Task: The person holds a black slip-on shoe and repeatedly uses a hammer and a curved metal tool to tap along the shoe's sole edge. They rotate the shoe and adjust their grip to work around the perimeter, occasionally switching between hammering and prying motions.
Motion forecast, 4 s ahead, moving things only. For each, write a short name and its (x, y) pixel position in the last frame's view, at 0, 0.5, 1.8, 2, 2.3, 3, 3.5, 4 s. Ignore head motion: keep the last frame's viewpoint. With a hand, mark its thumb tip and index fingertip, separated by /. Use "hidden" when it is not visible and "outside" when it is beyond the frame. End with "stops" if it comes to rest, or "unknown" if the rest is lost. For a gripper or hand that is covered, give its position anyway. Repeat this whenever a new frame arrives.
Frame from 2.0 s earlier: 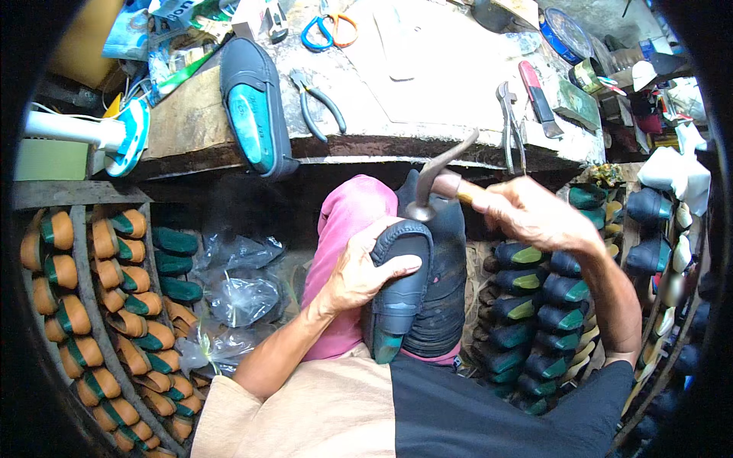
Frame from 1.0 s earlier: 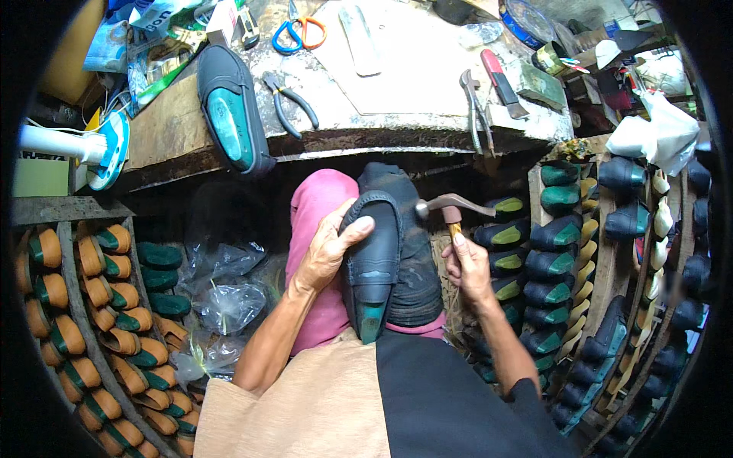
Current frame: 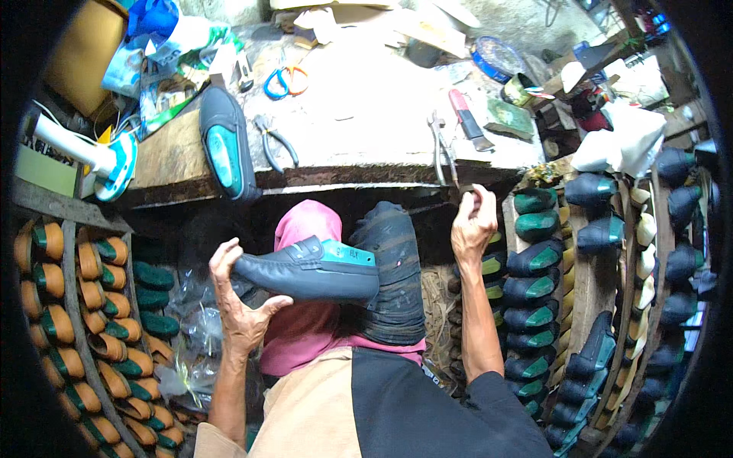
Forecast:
black slip-on shoe on a green last: (307, 273) (324, 245) (327, 257) (328, 255) (324, 251) (323, 245) (332, 242) (334, 240)
curved metal lasting pliers: (441, 147) (445, 149) (337, 299) (335, 302) (327, 291) (325, 274) (337, 274) (347, 253)
left hand: (301, 304)/(239, 245) (292, 247)/(279, 218) (290, 284)/(284, 249) (284, 284)/(286, 247) (277, 274)/(286, 239) (292, 264)/(291, 224) (312, 241)/(300, 226) (315, 241)/(306, 221)
right hand: (469, 197)/(473, 189) (448, 167)/(441, 176) (331, 330)/(340, 340) (327, 317)/(327, 312) (320, 315)/(331, 322) (322, 291)/(333, 301) (335, 290)/(338, 299) (341, 274)/(342, 289)

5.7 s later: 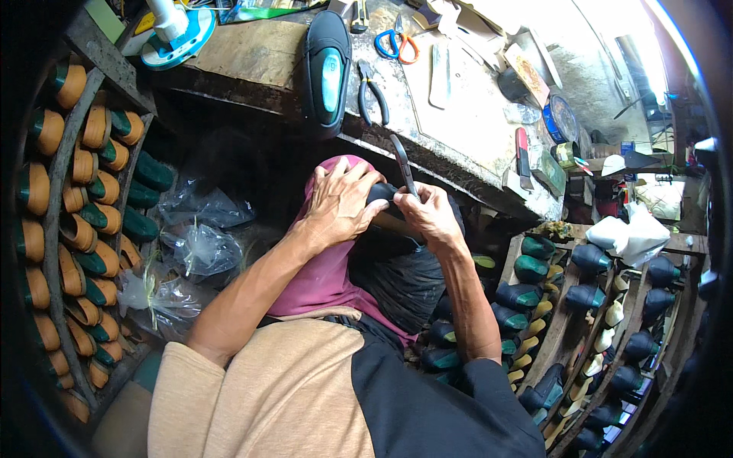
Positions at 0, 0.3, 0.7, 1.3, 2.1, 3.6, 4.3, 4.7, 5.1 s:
black slip-on shoe on a green last: (392, 206) (390, 200) (391, 200) (393, 205) hidden (391, 248) (402, 249) (395, 241) (390, 248)
curved metal lasting pliers: (407, 174) (409, 167) (416, 182) (447, 224) (421, 295) (424, 252) (428, 260) (419, 255) (418, 247)
left hand: (381, 206)/(377, 179) (380, 202)/(377, 176) (379, 201)/(377, 176) (374, 203)/(373, 178) (428, 273)/(479, 248) (391, 268)/(372, 213) (399, 273)/(382, 215) (394, 269)/(380, 210) (393, 258)/(382, 209)
right hand: (394, 195)/(397, 202) (395, 190)/(395, 196) (401, 195)/(394, 207) (414, 229)/(398, 240) (409, 287)/(412, 288) (425, 268)/(443, 273) (436, 280)/(453, 283) (427, 268)/(441, 264) (419, 263)/(434, 278)

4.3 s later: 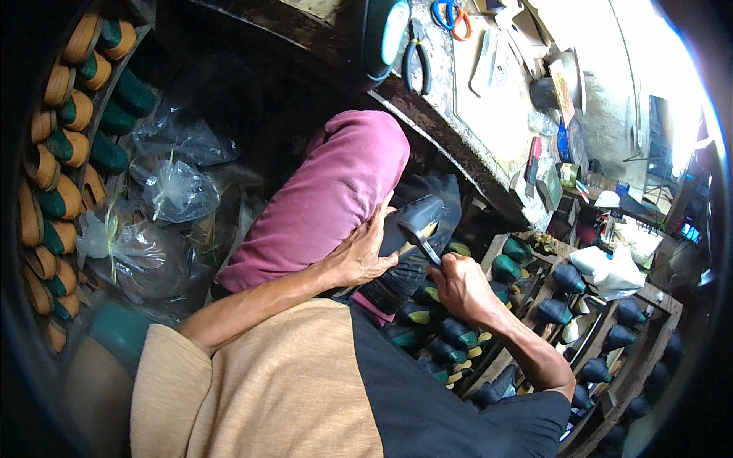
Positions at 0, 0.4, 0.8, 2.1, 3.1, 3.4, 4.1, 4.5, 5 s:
black slip-on shoe on a green last: (401, 231) (395, 222) (388, 228) (388, 234) (387, 239) (392, 232) (388, 224) (385, 228) (382, 238)
curved metal lasting pliers: (425, 248) (414, 239) (420, 234) (422, 228) (456, 242) (452, 206) (484, 113) (438, 189) (426, 202)
left hand: (392, 256)/(387, 191) (387, 250)/(387, 185) (388, 239)/(389, 185) (400, 222)/(391, 184) (409, 226)/(408, 188) (403, 225)/(403, 185) (398, 218)/(398, 179) (398, 222)/(401, 180) (398, 227)/(407, 183)
right hand: (430, 271)/(445, 277) (419, 255)/(433, 254) (416, 250)/(426, 268) (425, 239)/(445, 239) (443, 257)/(445, 276) (444, 215)/(454, 223) (480, 126)/(488, 122) (419, 200)/(416, 204) (404, 218)/(402, 218)

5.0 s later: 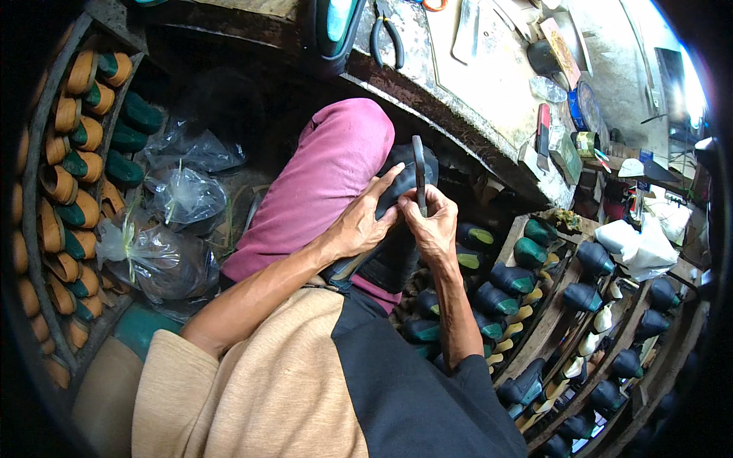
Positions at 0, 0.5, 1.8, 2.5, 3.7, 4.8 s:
black slip-on shoe on a green last: (380, 223) (376, 230) (386, 197) (370, 200) (364, 215) (376, 222)
hammer with wooden handle: hidden hidden hidden hidden (439, 236) (421, 247)
curved metal lasting pliers: (420, 181) (421, 214) (505, 135) (512, 129) stops
left hand: (397, 211)/(400, 164) (398, 210)/(397, 164) (372, 162)/(393, 163) (366, 171)/(381, 185) (358, 173)/(383, 186) (373, 215)/(376, 167)
right hand: (401, 201)/(401, 202) (411, 238)/(414, 247) (497, 140)/(513, 136) (429, 204)/(439, 193) (425, 244)/(417, 251) (431, 273)/(391, 283)

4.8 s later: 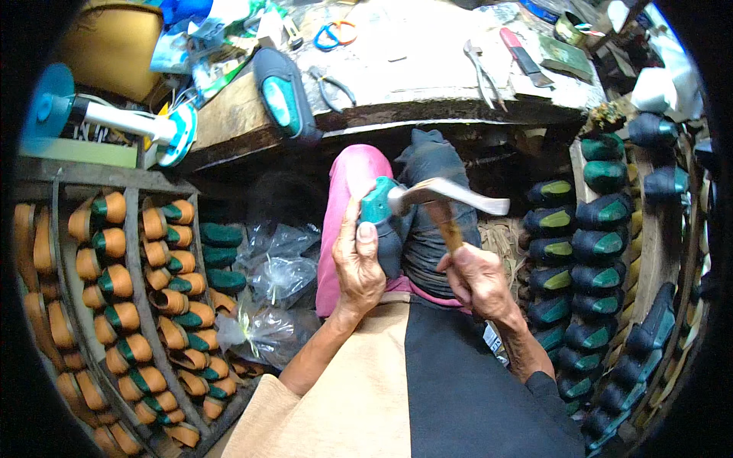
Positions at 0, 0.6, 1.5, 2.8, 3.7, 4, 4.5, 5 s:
black slip-on shoe on a green last: (384, 227) (361, 210) (398, 194) (374, 208) (404, 225) (428, 225) (435, 227) (435, 225)
hammer with wooden handle: (449, 229) (478, 223) (583, 206) (555, 210) (495, 257) (510, 251) (566, 229) (536, 219)
left hand: (369, 222)/(366, 187) (323, 207)/(323, 187) (413, 218)/(412, 171) (371, 234)/(368, 187) (413, 265)/(411, 221) (438, 258)/(442, 220) (470, 258)/(471, 226) (469, 261)/(470, 225)
right hand: (465, 248)/(442, 274) (464, 251)/(468, 255) (554, 238)/(508, 219) (532, 222)/(500, 213) (484, 262)/(482, 247) (512, 265)/(510, 256) (553, 243)/(556, 232) (530, 233)/(549, 233)

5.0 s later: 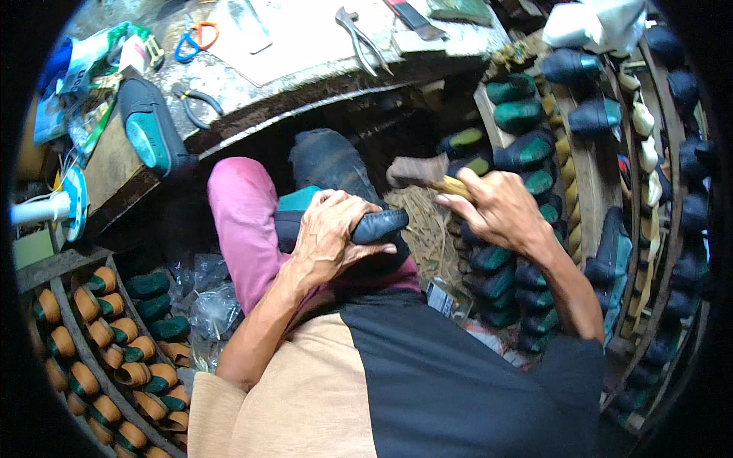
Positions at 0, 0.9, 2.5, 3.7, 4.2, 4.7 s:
black slip-on shoe on a green last: (339, 220) (309, 237) (295, 219) (321, 216) (316, 220) (313, 220)
hammer with wooden handle: (449, 185) (405, 228) hidden hidden hidden hidden
cutting pliers with dark grips: (195, 104) hidden (192, 102) (329, 208) (334, 215) (341, 196)
left hand: (387, 246)/(377, 209) (336, 276)/(324, 233) (293, 187)/(276, 139) (317, 191)/(305, 135) (316, 192)/(301, 134) (308, 193)/(296, 139)
right hand: (446, 204)/(468, 196) (401, 244)/(404, 238) (207, 110)/(221, 96) (340, 206)/(349, 242) (352, 201)/(371, 238) (359, 209)/(377, 204)

